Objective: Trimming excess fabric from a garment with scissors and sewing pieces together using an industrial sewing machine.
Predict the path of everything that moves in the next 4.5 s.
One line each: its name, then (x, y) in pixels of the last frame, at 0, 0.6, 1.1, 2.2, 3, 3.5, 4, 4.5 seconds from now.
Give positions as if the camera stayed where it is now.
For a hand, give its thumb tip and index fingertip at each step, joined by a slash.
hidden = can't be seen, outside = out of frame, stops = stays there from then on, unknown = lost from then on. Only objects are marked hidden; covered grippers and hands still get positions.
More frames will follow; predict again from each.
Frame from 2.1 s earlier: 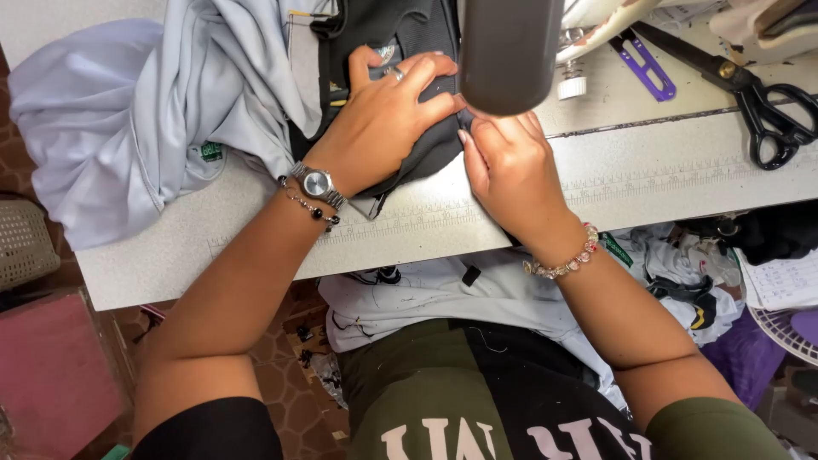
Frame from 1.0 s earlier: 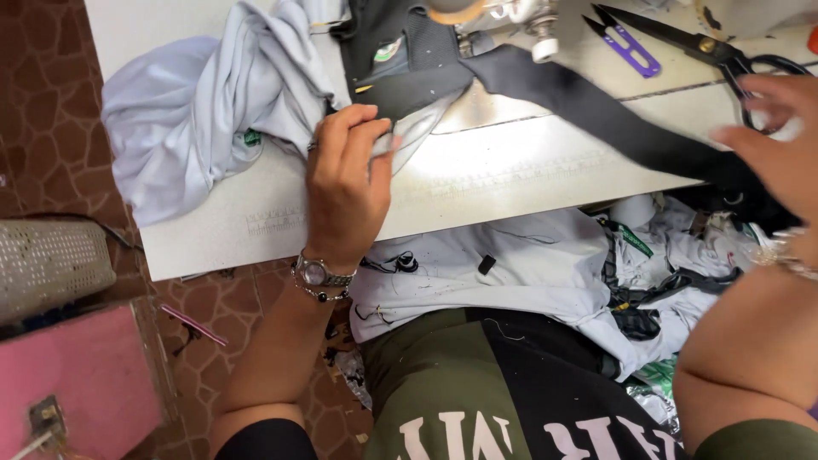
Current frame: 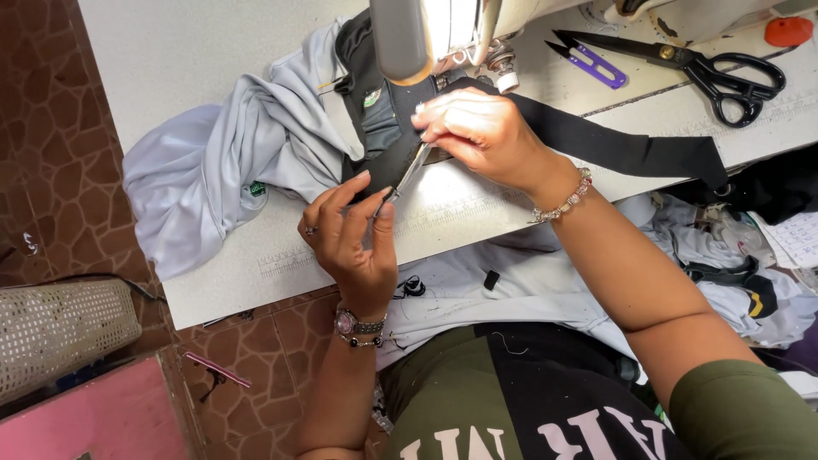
light grey shirt with black collar: (275, 141) (289, 148) (294, 141) (297, 141) (285, 143) (292, 144) (301, 141) (294, 144)
black fabric strip: (594, 141) (594, 141) (594, 141) (594, 141) (518, 146) (505, 188) (564, 194) (576, 187)
left hand: (385, 201)/(388, 197) (389, 161)/(395, 149) (407, 135)/(437, 110) (443, 186)/(445, 168) (443, 184)/(461, 148) stops
right hand: (424, 133)/(427, 138) (465, 178)/(467, 183) (477, 172)/(466, 180) (477, 175)/(478, 184) (494, 162)/(501, 146) (478, 188)/(481, 144) (471, 184)/(474, 188) (470, 188)/(471, 183)

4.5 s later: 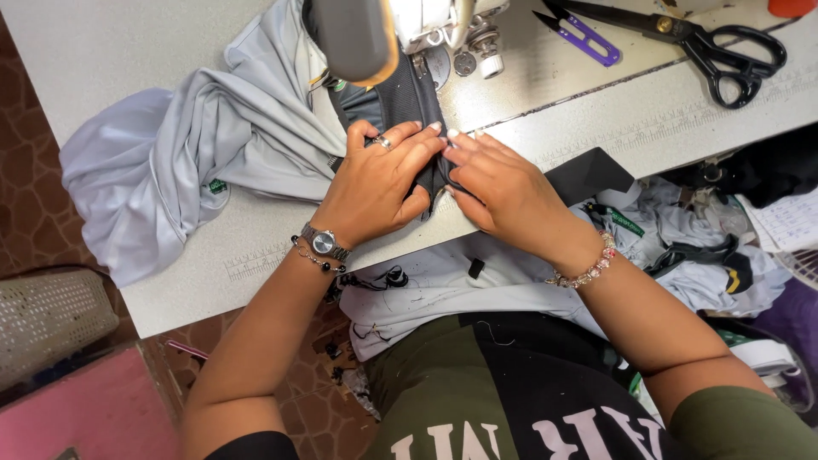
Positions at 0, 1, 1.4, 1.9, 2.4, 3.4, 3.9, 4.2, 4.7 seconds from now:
light grey shirt with black collar: (249, 141) (233, 133) (240, 138) (271, 133) (254, 146) (248, 138) (260, 138) (253, 140) (243, 150)
black fabric strip: (562, 183) (483, 103) (543, 85) (574, 86) (574, 86) (574, 86) (574, 86) (593, 85) (496, 149)
left hand: (419, 183)/(442, 147) (416, 155)/(407, 98) (402, 143)/(399, 139) (414, 144)/(414, 152) (392, 211)/(378, 149) (395, 128)/(399, 126) (446, 165)/(431, 136) stops
right hand: (450, 185)/(451, 180) (479, 106)/(480, 88) (561, 90)/(574, 61) (423, 128)/(424, 133) (458, 178)/(462, 183) (478, 174)/(471, 185) (467, 184)/(456, 185) (471, 74)/(497, 60) (470, 163)/(475, 138)

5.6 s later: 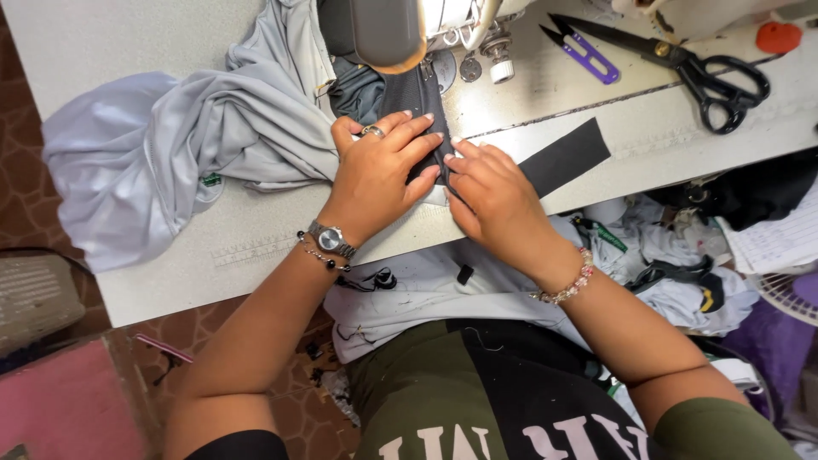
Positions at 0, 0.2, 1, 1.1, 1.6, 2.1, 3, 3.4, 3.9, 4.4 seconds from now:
light grey shirt with black collar: (249, 128) (248, 126) (236, 114) (243, 108) (248, 112) (230, 114) stops
black fabric strip: (537, 170) (539, 167) (490, 150) (468, 174) (526, 171) (530, 170) (462, 196) (464, 198) (393, 282) hidden
large black scissors: (683, 61) (683, 61) (683, 61) (683, 61) (683, 61) (683, 61) (674, 126) (574, 105) (620, 83) (614, 84)
left hand: (438, 164)/(439, 142) (435, 159)/(438, 135) (428, 120)/(433, 93) (420, 112)/(433, 113) (429, 112)/(430, 127) (414, 111)/(425, 101) (419, 194)/(439, 179) (431, 198)/(451, 187) (365, 277)/(383, 277) (390, 336)/(388, 314)
right hand: (447, 191)/(451, 184) (444, 182)/(448, 177) (462, 143)/(464, 148) (451, 162)/(458, 172) (445, 169)/(451, 178) (440, 147)/(429, 135) (721, 168)/(713, 155) (615, 127)/(622, 127) (649, 129)/(650, 108) (638, 125)/(621, 99)

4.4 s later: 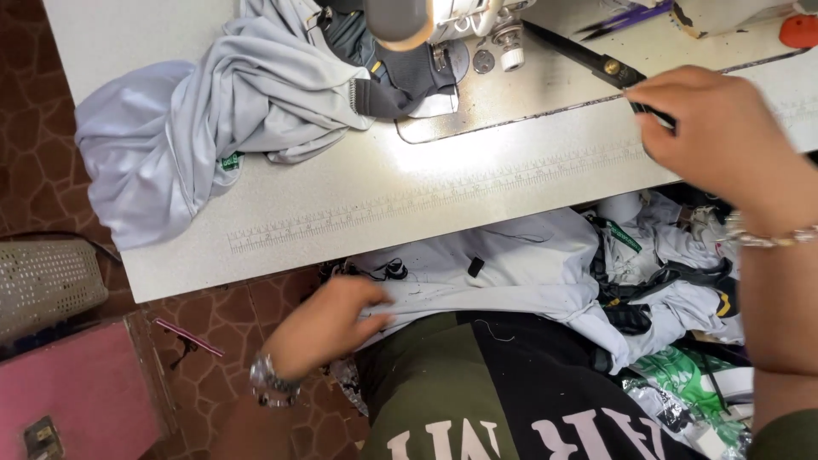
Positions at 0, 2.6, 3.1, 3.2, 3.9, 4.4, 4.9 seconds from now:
light grey shirt with black collar: (256, 102) (232, 89) (232, 86) (217, 102) (218, 111) (211, 131) (193, 134)
large black scissors: (624, 77) (624, 75) (624, 75) (624, 75) (627, 89) (625, 112) (550, 189)
left hand: (393, 320)/(393, 300) (404, 56)/(420, 49) (391, 62)/(398, 8) (364, 65)/outside (337, 72)/(338, 15) (330, 104)/(336, 54) (314, 109)/(327, 56)

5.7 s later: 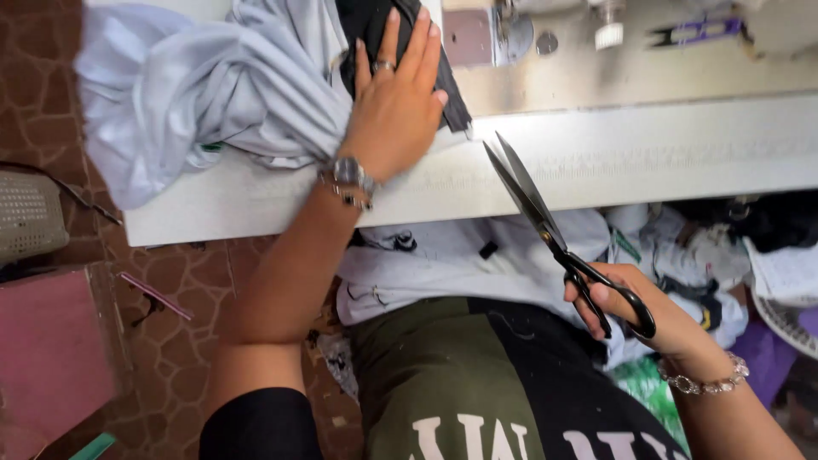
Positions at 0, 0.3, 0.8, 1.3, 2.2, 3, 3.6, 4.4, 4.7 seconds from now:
light grey shirt with black collar: (268, 83) (307, 145) (309, 163) (303, 162) (305, 165) (305, 160) (308, 163) (316, 170) (315, 166)
large black scissors: (560, 249) (550, 261) (535, 255) (537, 257) (535, 236) (538, 249) (538, 243) (537, 242) (541, 237)
left hand: (444, 89)/(439, 31) (475, 166)/(464, 108) (475, 165)/(464, 116) (473, 152)/(459, 110) (472, 156)/(457, 98) (465, 140)/(443, 85) (467, 163)/(448, 101) (474, 184)/(457, 123) (473, 185)/(458, 123)
right hand: (587, 285)/(565, 304) (565, 312)/(552, 318) (544, 309)/(561, 323) (544, 310)/(562, 330) (543, 292)/(573, 310) (532, 302)/(558, 322) (534, 292)/(570, 313) (529, 297)/(568, 312) (540, 293)/(584, 314)

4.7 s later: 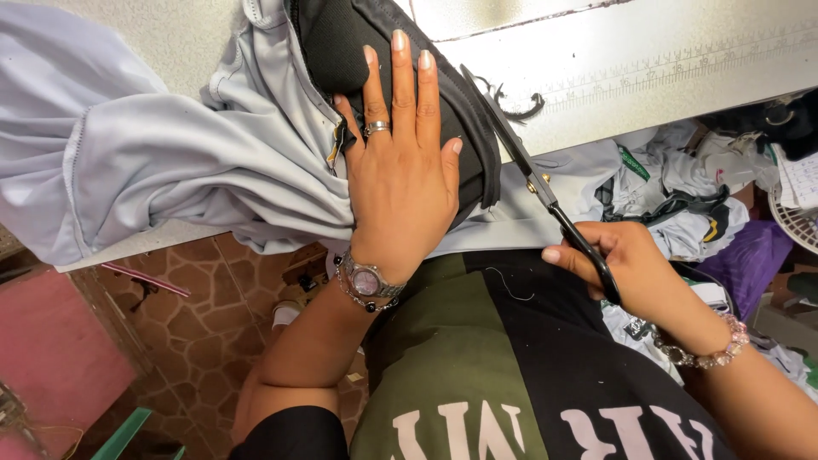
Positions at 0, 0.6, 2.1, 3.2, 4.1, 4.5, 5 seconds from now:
light grey shirt with black collar: (249, 147) (247, 148) (196, 146) (218, 163) (217, 159) (219, 161) (218, 170)
large black scissors: (546, 195) (537, 201) (538, 201) (533, 209) (526, 199) (523, 193) (517, 189)
left hand: (456, 138)/(427, 59) (458, 132)/(421, 54) (388, 6)/outside (437, 100)/(401, 13) (435, 104)/(421, 23) (437, 109)/(420, 27) (447, 131)/(408, 42)
right hand: (545, 254)/(597, 274) (540, 256)/(578, 269) (536, 256)/(589, 277) (544, 262)/(563, 288) (530, 252)/(558, 274) (519, 248)/(571, 265) (516, 244)/(568, 267)

